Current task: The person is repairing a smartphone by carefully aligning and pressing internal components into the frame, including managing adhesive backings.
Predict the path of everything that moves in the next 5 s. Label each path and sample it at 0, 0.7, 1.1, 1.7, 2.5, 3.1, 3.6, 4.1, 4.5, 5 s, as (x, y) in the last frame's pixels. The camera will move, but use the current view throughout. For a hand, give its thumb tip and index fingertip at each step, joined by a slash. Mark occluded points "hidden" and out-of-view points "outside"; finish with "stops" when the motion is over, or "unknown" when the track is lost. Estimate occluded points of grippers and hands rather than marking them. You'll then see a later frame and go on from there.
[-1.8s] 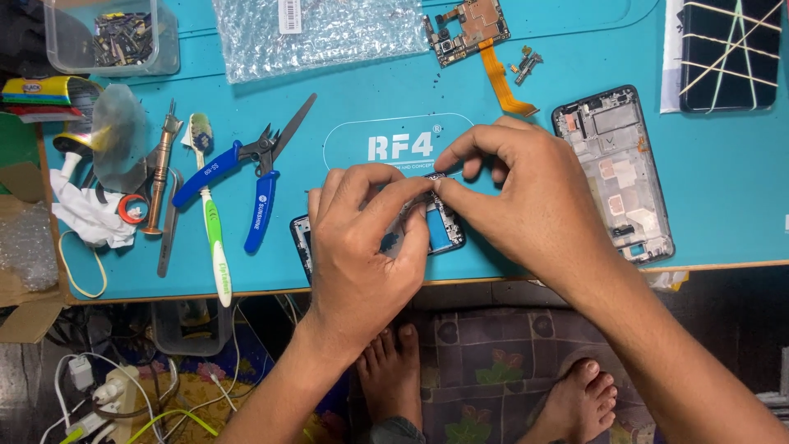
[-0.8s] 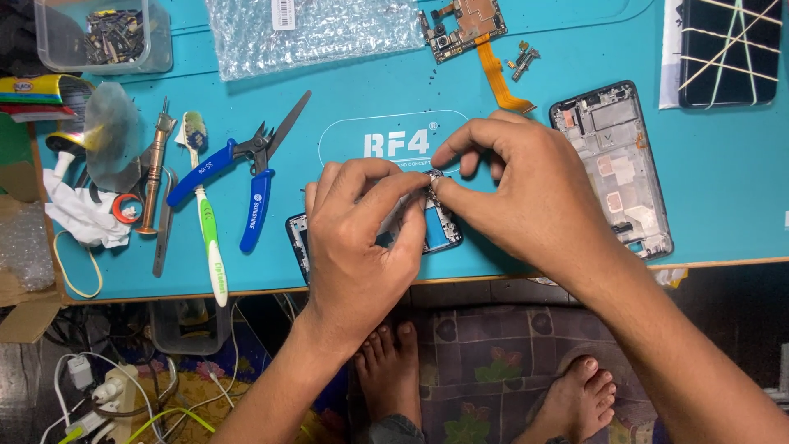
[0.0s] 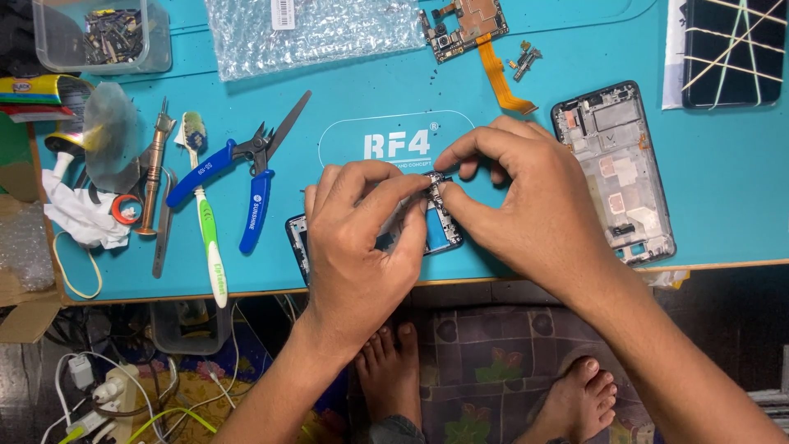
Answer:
copper precision screwdriver: (154, 169) (154, 169) (154, 169) (154, 169) (154, 169) (157, 172) (65, 146) (323, 185) (344, 184) (343, 184)
left hand: (415, 206)/(426, 181) (414, 203)/(426, 181) (416, 204)/(427, 180) (394, 203)/(407, 179) (47, 202)/(40, 175) (151, 171)/(146, 157) (69, 124)/(55, 95) (315, 204)/(324, 173) (342, 200)/(353, 172) (339, 201)/(349, 169)
right hand: (454, 192)/(446, 176) (473, 212)/(446, 181) (473, 210)/(440, 180) (481, 200)/(456, 174) (486, 151)/(486, 131) (538, 116)/(531, 100) (494, 142)/(487, 123) (488, 161)/(480, 149) (472, 173)/(450, 148) (468, 177)/(442, 152)

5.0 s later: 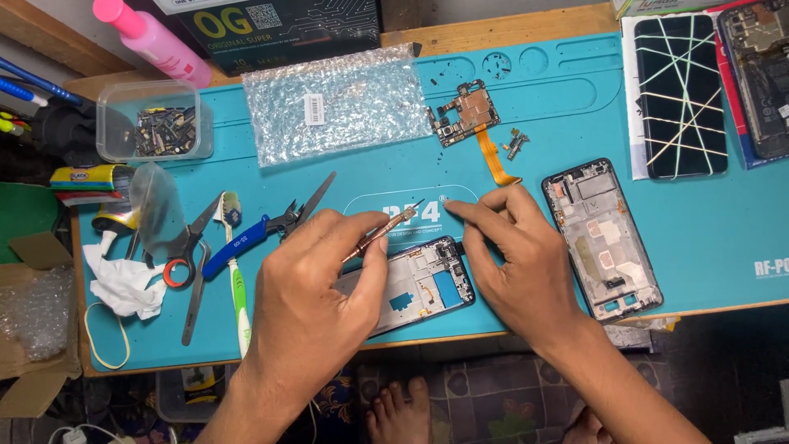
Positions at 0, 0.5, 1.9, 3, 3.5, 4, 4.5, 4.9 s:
copper precision screwdriver: (374, 236) (373, 238) (416, 247) (417, 249) (423, 248) (421, 254) (414, 255) (415, 256)
left hand: (373, 249)/(381, 223) (373, 249)/(381, 227) (410, 261)/(423, 235) (414, 263)/(428, 237) (411, 268)/(436, 237) (425, 267)/(435, 239) (427, 265)/(439, 240) (424, 271)/(437, 243)
right hand: (471, 228)/(450, 209) (473, 228)/(450, 205) (475, 229)/(469, 214) (477, 227)/(470, 218) (480, 226)/(472, 217) (506, 212)/(490, 208) (504, 214)/(483, 208) (498, 218)/(481, 210)

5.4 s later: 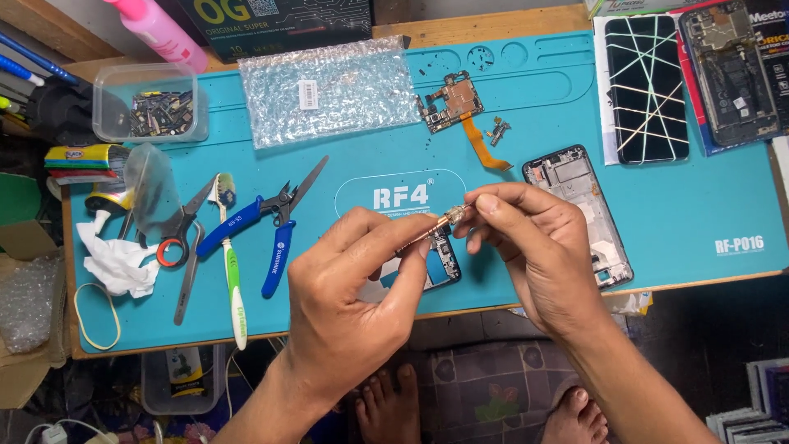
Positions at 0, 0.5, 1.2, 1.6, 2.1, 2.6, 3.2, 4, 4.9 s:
copper precision screwdriver: (417, 234) (391, 247) (394, 216) (396, 224) hidden hidden hidden hidden hidden
left hand: (418, 250)/(432, 219) (397, 253)/(409, 231) (401, 223)/(414, 207) (403, 232)/(414, 216) (406, 240)/(391, 255) (415, 235)/(401, 245) (424, 234)/(411, 243) (427, 234)/(417, 236) (444, 263)/(438, 250)
right hand: (489, 205)/(469, 199) (469, 251)/(459, 231) (456, 271)/(441, 244) (455, 271)/(441, 244) (462, 262)/(456, 250) (463, 260)/(460, 250) (462, 261)/(461, 254) (463, 264)/(462, 256) (459, 267)/(463, 258)

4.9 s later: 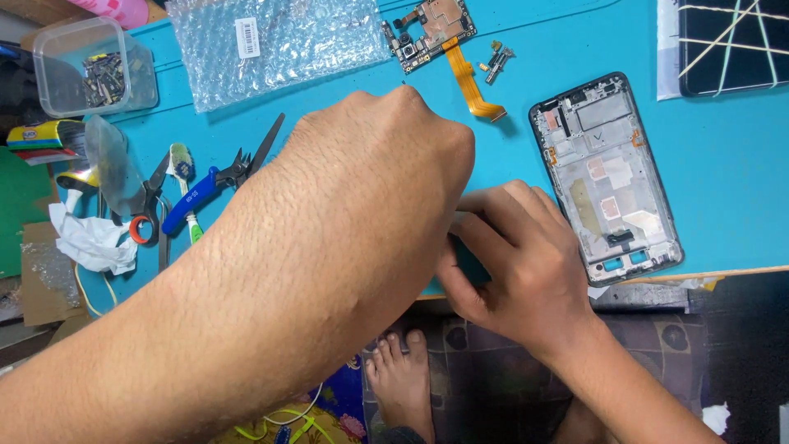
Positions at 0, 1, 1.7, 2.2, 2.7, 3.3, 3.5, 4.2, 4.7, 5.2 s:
copper precision screwdriver: hidden hidden hidden (331, 156) (359, 244) (338, 177) (343, 177) (347, 228) stops
left hand: (411, 244)/(402, 228) (389, 260)/(383, 254) (379, 263)/(374, 261) (338, 180)/(325, 190) (349, 270)/(360, 233) (334, 191)/(345, 164) (339, 191)/(352, 163) (344, 254)/(355, 216) stops
right hand: (445, 242)/(448, 231) (443, 250)/(442, 221) (443, 248)/(443, 222) (454, 228)/(443, 217) (462, 220)/(450, 209) (473, 205)/(464, 195) (474, 202)/(465, 192) (492, 168)/(455, 158) (481, 171)/(451, 170) (482, 169)/(454, 167)

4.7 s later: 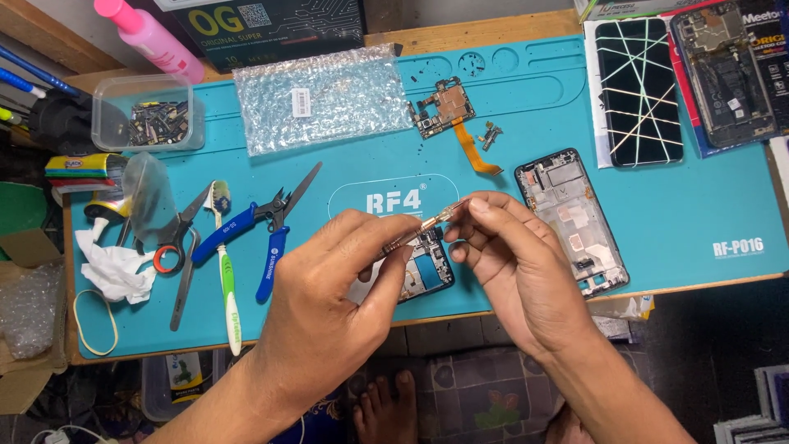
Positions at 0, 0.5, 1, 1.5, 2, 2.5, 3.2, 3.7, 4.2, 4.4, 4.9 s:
copper precision screwdriver: (409, 236) (410, 237) (405, 239) (399, 239) (400, 240) (381, 241) (414, 222) (405, 229) (396, 236) (401, 240) hidden
left hand: (401, 258)/(414, 226) (398, 259)/(414, 228) (398, 257)/(411, 229) (393, 256)/(410, 227) (394, 257)/(411, 229) (389, 248)/(391, 239) (399, 236)/(385, 252) (421, 239)/(397, 257) (393, 251)/(377, 268) (401, 253)/(384, 267) (418, 251)/(399, 261)
right hand: (484, 207)/(461, 207) (485, 205)/(464, 205) (481, 206)/(458, 207) (478, 207)/(457, 204) (475, 214)/(454, 207) (452, 258)/(446, 247) (443, 271)/(432, 252) (435, 269)/(438, 251) (425, 256)/(443, 253) (429, 257)/(440, 253) (435, 267)/(436, 258)

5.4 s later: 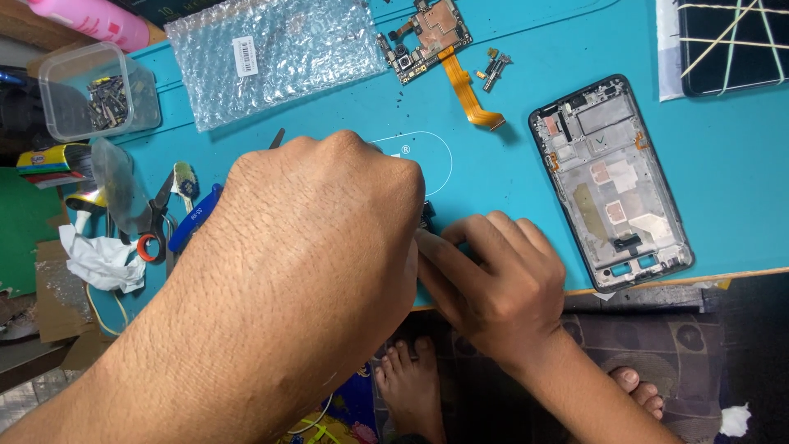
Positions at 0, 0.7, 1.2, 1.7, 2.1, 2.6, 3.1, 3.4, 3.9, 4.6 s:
copper precision screwdriver: hidden hidden hidden hidden hidden (249, 231) (226, 274) (303, 276) (257, 267) (169, 206)
phone midframe with blue cutouts: (427, 216) (427, 216) (427, 216) (427, 216) (427, 216) (427, 216) (427, 216) (369, 255) (355, 252) (358, 258)
left hand: (373, 248)/(353, 252) (390, 272)/(384, 257) (391, 288)/(392, 277) (394, 277)/(382, 270) (402, 273)/(390, 277) (285, 233)/(277, 246) (275, 294)/(263, 254) (326, 319)/(297, 230) (276, 287)/(264, 250) (171, 221)/(173, 197)
right hand: (422, 245)/(426, 244) (426, 250)/(429, 246) (431, 258)/(440, 256) (430, 255)/(439, 250) (429, 262)/(441, 253) (452, 237)/(441, 224) (435, 287)/(419, 183) (437, 285)/(414, 187) (443, 268)/(434, 191) (453, 241)/(447, 193)

